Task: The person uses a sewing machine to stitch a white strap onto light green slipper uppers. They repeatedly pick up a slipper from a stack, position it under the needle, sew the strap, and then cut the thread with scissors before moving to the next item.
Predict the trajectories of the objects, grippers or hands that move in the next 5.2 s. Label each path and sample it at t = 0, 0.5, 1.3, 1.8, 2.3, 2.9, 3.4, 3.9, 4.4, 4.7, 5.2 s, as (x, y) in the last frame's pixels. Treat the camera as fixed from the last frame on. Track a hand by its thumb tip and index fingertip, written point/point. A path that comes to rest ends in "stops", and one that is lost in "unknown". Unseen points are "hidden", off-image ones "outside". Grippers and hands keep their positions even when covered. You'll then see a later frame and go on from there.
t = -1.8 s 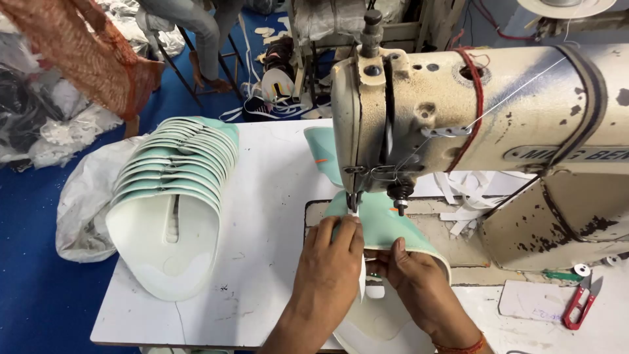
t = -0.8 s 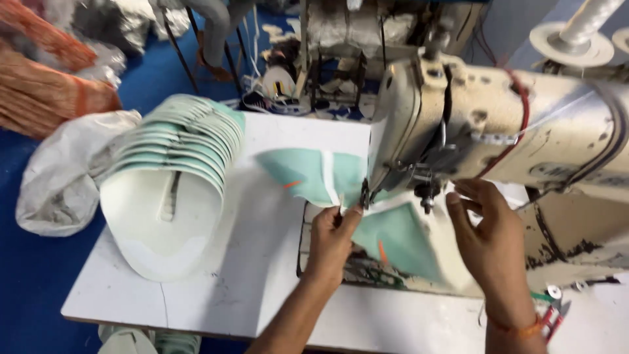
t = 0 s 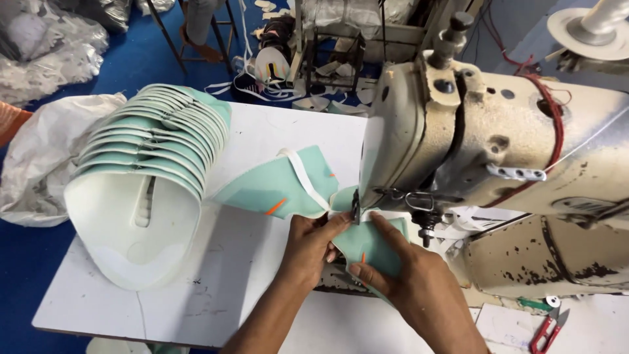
light green slipper upper: (280, 185) (280, 185) (277, 315) (333, 284) (327, 281) outside (77, 160) (184, 96) hidden hidden hidden
light green slipper upper: (369, 241) (363, 245) (344, 218) (344, 218) (344, 218) (344, 218) (344, 218) (330, 207) (332, 203) (328, 206) (324, 200)
green thread snips: hidden hidden hidden (370, 281) (354, 257) (366, 299) (353, 298) (361, 303) stops
left hand: (348, 217)/(345, 218) (347, 216)/(348, 223) (394, 317)/(394, 281) (332, 275)/(329, 254) (331, 275)/(320, 267) (257, 307)/(271, 286) (6, 190)/(22, 171) (341, 226)/(348, 237) (343, 231)/(346, 242) (338, 229)/(341, 241) (344, 230)/(338, 244)
right hand: (350, 269)/(376, 212) (346, 273)/(372, 211) (403, 296)/(406, 265) (380, 289)/(376, 278) (352, 270)/(353, 281) (361, 308)/(369, 309) (355, 304)/(361, 297) (370, 258)/(371, 238) (390, 279)/(358, 235) (392, 275)/(357, 232) (388, 275)/(355, 237)

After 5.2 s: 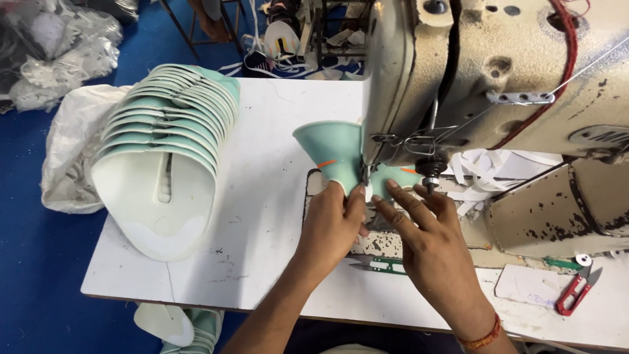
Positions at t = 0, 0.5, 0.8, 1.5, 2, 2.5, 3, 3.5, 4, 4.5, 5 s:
light green slipper upper: (342, 157) (346, 161) (340, 162) (344, 149) (337, 145) (337, 151) (343, 142) stops
light green slipper upper: (155, 200) (155, 200) (155, 200) (155, 200) (155, 200) (155, 200) (156, 200) (147, 237) (372, 330) outside outside
left hand: (365, 190)/(358, 206) (359, 189)/(360, 203) (363, 193)/(363, 206) (359, 181)/(362, 195) (352, 174)/(353, 190) (356, 179)/(358, 196) (224, 224)/(182, 190) (236, 240)/(175, 202) outside (399, 326)/(395, 306) (355, 316)/(355, 300)
right hand: (413, 235)/(377, 196) (405, 233)/(380, 197) (403, 229)/(377, 202) (394, 213)/(378, 185) (526, 224)/(535, 206) (626, 226)/outside (359, 297)/(364, 292) (349, 297)/(352, 282) (419, 332)/(416, 282) (417, 336)/(414, 290) (468, 194)/(462, 182)

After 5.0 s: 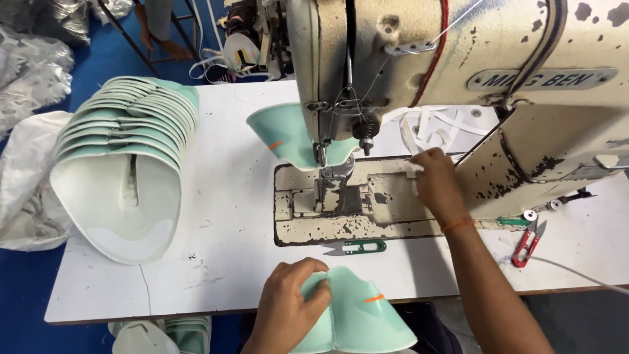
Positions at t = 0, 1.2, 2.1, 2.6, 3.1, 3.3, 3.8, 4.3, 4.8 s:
light green slipper upper: (352, 317) (333, 297) (338, 300) (322, 214) (317, 200) (320, 200) (334, 204) (338, 207) (339, 201)
white strap: hidden (361, 305) (359, 303) (345, 239) (337, 227) (340, 226) (349, 227) (340, 222) (325, 205)
left hand: (323, 287)/(323, 273) (339, 262)/(342, 253) (346, 262)/(343, 258) (325, 191)/(326, 192) (322, 172)/(321, 172) (326, 177)/(323, 174) (325, 175)/(322, 173) (313, 188)/(298, 163) (304, 205)/(328, 179)
right hand: (419, 172)/(413, 162) (358, 273)/(360, 259) (367, 269)/(368, 259) (338, 190)/(356, 174) (329, 167)/(339, 160) (341, 175)/(361, 166) (546, 193)/(596, 187) (377, 237)/(337, 222) (346, 202)/(331, 200)

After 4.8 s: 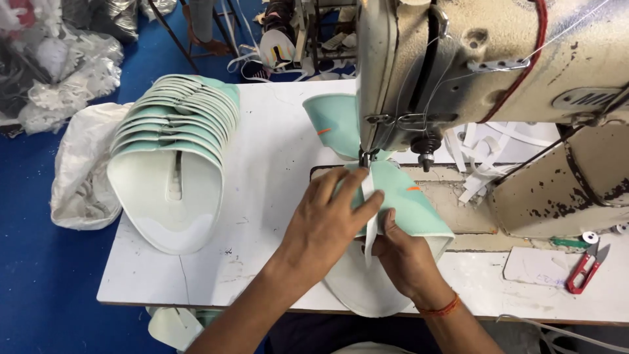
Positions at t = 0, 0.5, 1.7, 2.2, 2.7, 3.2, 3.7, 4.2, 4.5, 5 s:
light green slipper upper: (337, 124) (337, 124) (337, 124) (337, 124) (337, 124) (337, 124) (337, 124) (337, 124) (337, 124) (289, 179)
light green slipper upper: (391, 216) (393, 211) (407, 203) (398, 207) (408, 205) (394, 201) (384, 204) (382, 198) (382, 196) (389, 177)
white strap: (371, 216) (376, 240) (384, 228) (376, 226) (391, 171) (394, 169) (405, 179) (398, 165) (401, 165) (365, 190)
left hand: (349, 214)/(377, 188) (366, 204)/(366, 189) (362, 214)/(370, 182) (347, 210)/(365, 179) (367, 177)/(370, 182) (371, 178)/(367, 181) (366, 184)/(363, 179) (363, 172)/(357, 165) (364, 171)/(360, 170) (373, 221)/(369, 194)
right hand: (390, 211)/(373, 207) (389, 212)/(376, 204) (394, 181)/(370, 201) (416, 197)/(382, 204) (455, 161)/(469, 146) (384, 234)/(409, 172) (364, 242)/(385, 174) (370, 231)/(385, 159) (370, 231)/(385, 158) (410, 215)/(433, 177)

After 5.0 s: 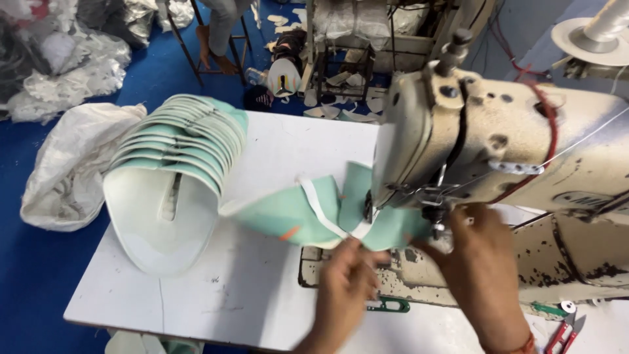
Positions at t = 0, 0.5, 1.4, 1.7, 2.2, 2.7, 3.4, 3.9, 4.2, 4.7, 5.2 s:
light green slipper upper: (293, 214) (274, 263) (214, 214) (287, 99) hidden hidden hidden hidden hidden hidden hidden
light green slipper upper: (388, 218) (376, 211) (376, 211) (376, 211) (355, 203) (345, 199) (339, 180) (350, 189) stops
light green slipper upper: (162, 218) (162, 218) (162, 218) (162, 218) (162, 218) (162, 218) (162, 218) (162, 218) (162, 218) (184, 216) (196, 303)
stack of light green slipper uppers: (184, 133) (184, 133) (184, 133) (184, 133) (184, 133) (184, 133) (184, 133) (184, 133) (184, 133) (188, 139) (198, 196)
green thread snips: (387, 306) (381, 296) (376, 279) (372, 289) (387, 292) stops
white strap: (364, 228) (360, 222) (360, 222) (360, 222) (368, 185) (362, 179) (370, 179) (376, 178) stops
left hand: (370, 262)/(367, 233) (332, 261)/(340, 237) (205, 209)/(189, 190) (298, 203)/(307, 206) (363, 227)/(366, 234) (357, 223)/(360, 235) (353, 201)/(356, 217) (326, 222)/(326, 228) (212, 160)/(207, 150) (209, 123)/(198, 111) (208, 174)/(194, 156)
right hand: (406, 258)/(431, 223) (388, 315)/(381, 296) (366, 285)/(382, 295) (384, 283)/(396, 262) (390, 266)/(379, 232) (394, 267)/(374, 228) unknown

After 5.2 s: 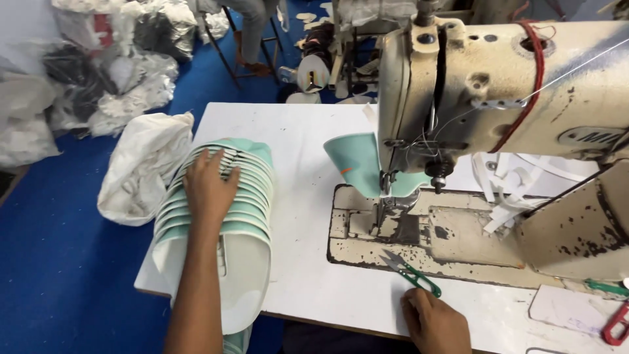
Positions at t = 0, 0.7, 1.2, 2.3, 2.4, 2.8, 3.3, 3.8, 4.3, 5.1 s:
light green slipper upper: (224, 275) (208, 234) (316, 307) (405, 343) (418, 349) (394, 339) (392, 316) (423, 310) (417, 321) (399, 330)
stack of light green slipper uppers: (224, 189) (206, 165) stops
white strap: hidden hidden hidden hidden hidden hidden hidden (569, 232) outside (416, 333)
left hand: (233, 171)/(219, 156) (267, 257)/(231, 220) (360, 326)/(357, 308) (398, 326)/(395, 289) (403, 326)/(404, 291) (378, 323)/(376, 299) (360, 305)/(356, 290) (391, 285)/(382, 274) (408, 292)/(404, 282) (396, 295)/(399, 286)
right hand: (407, 307)/(410, 298) (407, 301)/(411, 293) (367, 310)/(374, 270) outside/(443, 313) outside/(449, 313) (409, 309)/(403, 288) (478, 176)/(485, 174) (574, 246)/(596, 224) outside/(440, 344) (412, 315)/(422, 270)

